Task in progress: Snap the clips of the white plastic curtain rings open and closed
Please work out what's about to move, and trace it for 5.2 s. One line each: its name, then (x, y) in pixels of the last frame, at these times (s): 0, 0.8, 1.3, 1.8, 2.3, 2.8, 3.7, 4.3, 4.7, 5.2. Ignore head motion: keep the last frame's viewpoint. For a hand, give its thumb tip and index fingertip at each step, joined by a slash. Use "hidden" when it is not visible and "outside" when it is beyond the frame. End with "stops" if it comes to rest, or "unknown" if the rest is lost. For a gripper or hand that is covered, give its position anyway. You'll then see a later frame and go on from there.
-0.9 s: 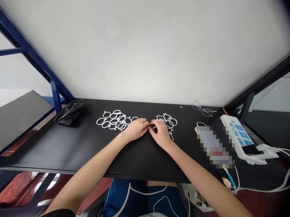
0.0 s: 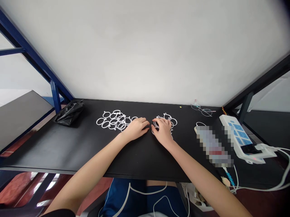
white plastic curtain ring: hidden (156, 123) (157, 123) (159, 119) (154, 119) (151, 119) (150, 121) (150, 122) (151, 121) (153, 121)
left hand: (148, 128)/(149, 126) (148, 127)/(148, 127) (148, 127)/(148, 127) (150, 129)/(152, 124) (149, 129)/(151, 125) (149, 128)/(150, 126) (149, 127)/(149, 127) (148, 127)/(148, 126) (149, 128)/(150, 124) (149, 128)/(152, 122)
right hand: (153, 125)/(152, 122) (158, 126)/(151, 124) (159, 126)/(152, 124) (160, 121)/(155, 122) (157, 123)/(152, 124) stops

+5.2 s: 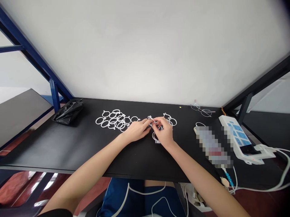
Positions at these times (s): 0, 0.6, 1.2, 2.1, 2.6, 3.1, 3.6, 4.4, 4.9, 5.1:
left hand: (149, 128)/(152, 122) (148, 125)/(150, 120) (147, 123)/(148, 120) (147, 122)/(150, 121) (148, 124)/(150, 124) (153, 133)/(154, 124) (155, 132)/(153, 125) (147, 122)/(153, 117) (149, 123)/(153, 117) (148, 123)/(150, 115)
right hand: (155, 122)/(153, 121) (156, 123)/(153, 123) (153, 124)/(151, 125) (151, 125)/(151, 127) (151, 126)/(151, 130) (153, 125)/(151, 129) (153, 124)/(154, 131) (151, 125)/(151, 121) (152, 125)/(150, 125) (152, 126)/(150, 126)

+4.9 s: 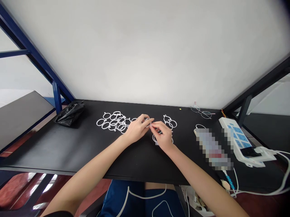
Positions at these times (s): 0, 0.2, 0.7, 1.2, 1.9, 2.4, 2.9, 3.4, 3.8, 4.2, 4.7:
left hand: (149, 125)/(153, 119) (148, 125)/(150, 117) (152, 127)/(153, 122) (152, 126)/(154, 123) (153, 125)/(151, 125) (154, 127)/(152, 128) (154, 127)/(152, 128) (154, 127)/(151, 128) (153, 124)/(151, 128) (151, 122)/(151, 125) (151, 123)/(150, 124)
right hand: (152, 127)/(150, 127) (152, 127)/(150, 127) (153, 126)/(151, 125) (154, 126)/(153, 124) (153, 127)/(153, 131) (155, 126)/(155, 132) (154, 126)/(154, 132) (154, 126)/(154, 132) (155, 126)/(155, 133) (153, 127)/(154, 133) (152, 128)/(152, 134)

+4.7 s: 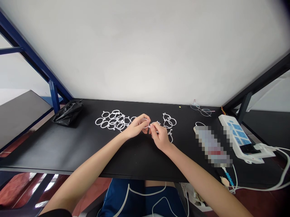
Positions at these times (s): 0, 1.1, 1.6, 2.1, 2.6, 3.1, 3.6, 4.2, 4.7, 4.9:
white plastic curtain ring: (144, 124) (144, 123) (144, 123) (144, 123) (144, 123) (145, 124) (144, 125) (139, 122) (136, 120) (135, 119)
left hand: (150, 121)/(150, 123) (150, 122)/(149, 123) (150, 124)/(149, 122) (152, 126)/(150, 123) (151, 126)/(150, 123) (151, 126)/(150, 124) (151, 130)/(149, 126) (143, 123)/(142, 122) (140, 121)/(139, 122) (141, 122)/(139, 121)
right hand: (151, 126)/(151, 132) (151, 126)/(151, 133) (151, 126)/(151, 132) (151, 126)/(151, 133) (151, 125)/(151, 132) (152, 125)/(151, 130) (152, 124)/(151, 129) (154, 123)/(153, 118) (152, 126)/(151, 117) (151, 126)/(150, 117)

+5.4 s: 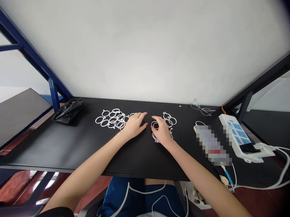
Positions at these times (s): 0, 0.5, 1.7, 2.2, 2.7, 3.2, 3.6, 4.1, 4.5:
white plastic curtain ring: (155, 125) (155, 125) (157, 122) (158, 122) (156, 124) (154, 125) (152, 121) (149, 117) (147, 117)
white plastic curtain ring: (155, 125) (155, 125) (156, 122) (158, 123) (156, 125) (155, 126) (153, 122) (152, 118) (153, 115)
left hand: (147, 123)/(148, 114) (150, 129)/(149, 125) (150, 128)/(150, 123) (150, 128)/(150, 124) (151, 129)/(154, 121) (153, 130)/(152, 130) (152, 125)/(152, 127) (148, 116)/(148, 125) (145, 113)/(142, 123)
right hand: (153, 125)/(150, 117) (154, 125)/(151, 118) (157, 123)/(152, 117) (159, 119)/(156, 115) (159, 119)/(157, 113) (160, 120)/(156, 114) (160, 119)/(156, 114) (155, 120)/(152, 116) (153, 120)/(152, 118)

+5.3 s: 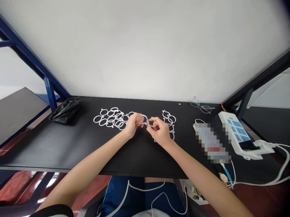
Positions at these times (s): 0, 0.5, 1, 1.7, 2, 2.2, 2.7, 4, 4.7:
white plastic curtain ring: (143, 119) (161, 113) (160, 114) (156, 82) (152, 80) (148, 86) hidden (139, 96) hidden
left hand: (140, 114)/(133, 121) (148, 115)/(146, 125) (154, 130)/(160, 131) (154, 72)/(163, 92) (150, 75)/(158, 92) (151, 83)/(153, 99) (150, 88)/(146, 100) (143, 91)/(141, 99) (131, 95)/(128, 100)
right hand: (149, 124)/(149, 123) (159, 118)/(157, 116) (158, 118)/(155, 116) (149, 93)/(140, 96) (145, 94)/(139, 99) (143, 98)/(144, 108) (163, 85)/(164, 90) (152, 96)/(156, 107) (153, 90)/(158, 100)

